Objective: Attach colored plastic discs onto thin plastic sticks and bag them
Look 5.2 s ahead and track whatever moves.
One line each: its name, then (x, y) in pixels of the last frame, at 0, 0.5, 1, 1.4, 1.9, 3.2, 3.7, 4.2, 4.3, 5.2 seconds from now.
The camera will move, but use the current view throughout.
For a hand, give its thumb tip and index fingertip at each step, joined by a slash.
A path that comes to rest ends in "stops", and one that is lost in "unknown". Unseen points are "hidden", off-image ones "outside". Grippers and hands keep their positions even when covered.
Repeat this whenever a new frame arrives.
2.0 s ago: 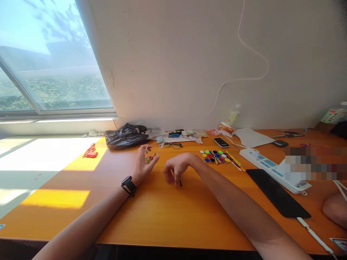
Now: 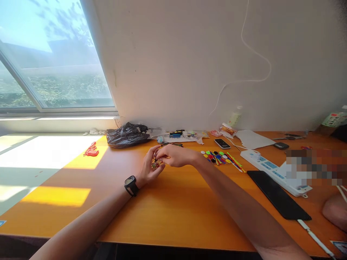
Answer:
clear plastic bag of assembled sticks and discs: (155, 164) (153, 159) (155, 159) (171, 158) (165, 156) (169, 166) (166, 168) (169, 163) (170, 161) (175, 155)
left hand: (165, 164)/(161, 147) (146, 151)/(150, 143) (149, 152)/(148, 142) (151, 150)/(151, 143) (170, 162)/(169, 158) (166, 156)/(166, 157) (164, 154)/(164, 157) (162, 152)/(162, 154) (164, 155)/(164, 157) (170, 163)/(169, 164)
right hand: (162, 162)/(160, 167) (162, 144)/(161, 145) (160, 152)/(165, 154) (168, 143)/(170, 146) (168, 152)/(167, 148) (171, 154)/(175, 153) (171, 159)/(170, 157) (174, 156)/(176, 157) (175, 155)/(176, 155) (172, 139)/(173, 142)

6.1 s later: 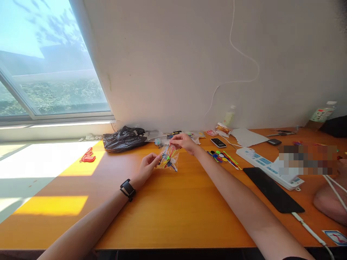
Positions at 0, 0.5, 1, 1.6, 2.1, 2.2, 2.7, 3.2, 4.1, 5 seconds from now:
clear plastic bag of assembled sticks and discs: (169, 157) (167, 170) (167, 169) (166, 169) (166, 168) (166, 168) (168, 171) (165, 173) (164, 175) (171, 173)
left hand: (162, 157)/(159, 164) (162, 157)/(162, 161) (157, 156)/(158, 154) (156, 157)/(157, 154) (157, 157)/(158, 156) (157, 157)/(158, 156) (157, 155)/(159, 154) (163, 159)/(163, 165) (159, 154)/(159, 165) (164, 161)/(163, 163)
right hand: (168, 142)/(170, 145) (168, 155)/(168, 155) (171, 153)/(167, 152) (174, 157)/(172, 157) (175, 150)/(167, 149) (171, 149)/(165, 149) (166, 158)/(168, 160) (167, 159)/(170, 161) (165, 156)/(169, 159) (172, 161)/(174, 163)

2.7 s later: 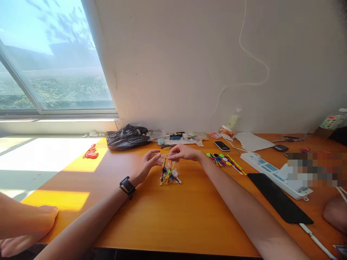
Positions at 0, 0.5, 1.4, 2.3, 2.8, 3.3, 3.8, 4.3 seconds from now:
clear plastic bag of assembled sticks and discs: (170, 172) (167, 174) (165, 176) (173, 174) (176, 174) (190, 134) stops
left hand: (161, 155)/(162, 155) (167, 160)/(165, 166) (162, 155)/(161, 166) (167, 162)/(165, 164) (167, 160)/(164, 168) (169, 162)/(165, 170) (162, 162)/(165, 154) (160, 140)/(160, 141)
right hand: (169, 159)/(170, 161) (170, 160)/(172, 162) (168, 157)/(172, 160) (174, 163)/(176, 164) (178, 163)/(177, 165) (196, 149)/(196, 147) (205, 147)/(199, 144) (214, 156)/(210, 154)

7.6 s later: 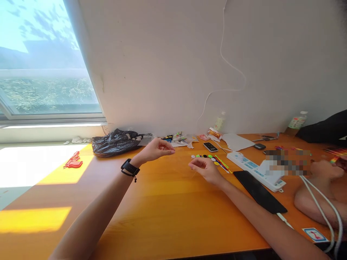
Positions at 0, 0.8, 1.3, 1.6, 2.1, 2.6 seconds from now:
left hand: (177, 151)/(175, 152) (174, 159)/(183, 160) (177, 166)/(181, 170) (178, 167)/(185, 169) (181, 166)/(188, 166) (180, 162)/(179, 163)
right hand: (189, 164)/(190, 167) (189, 166)/(189, 168) (200, 163)/(184, 162) (206, 158)/(184, 160) (192, 180)/(181, 162) (186, 178)/(185, 156)

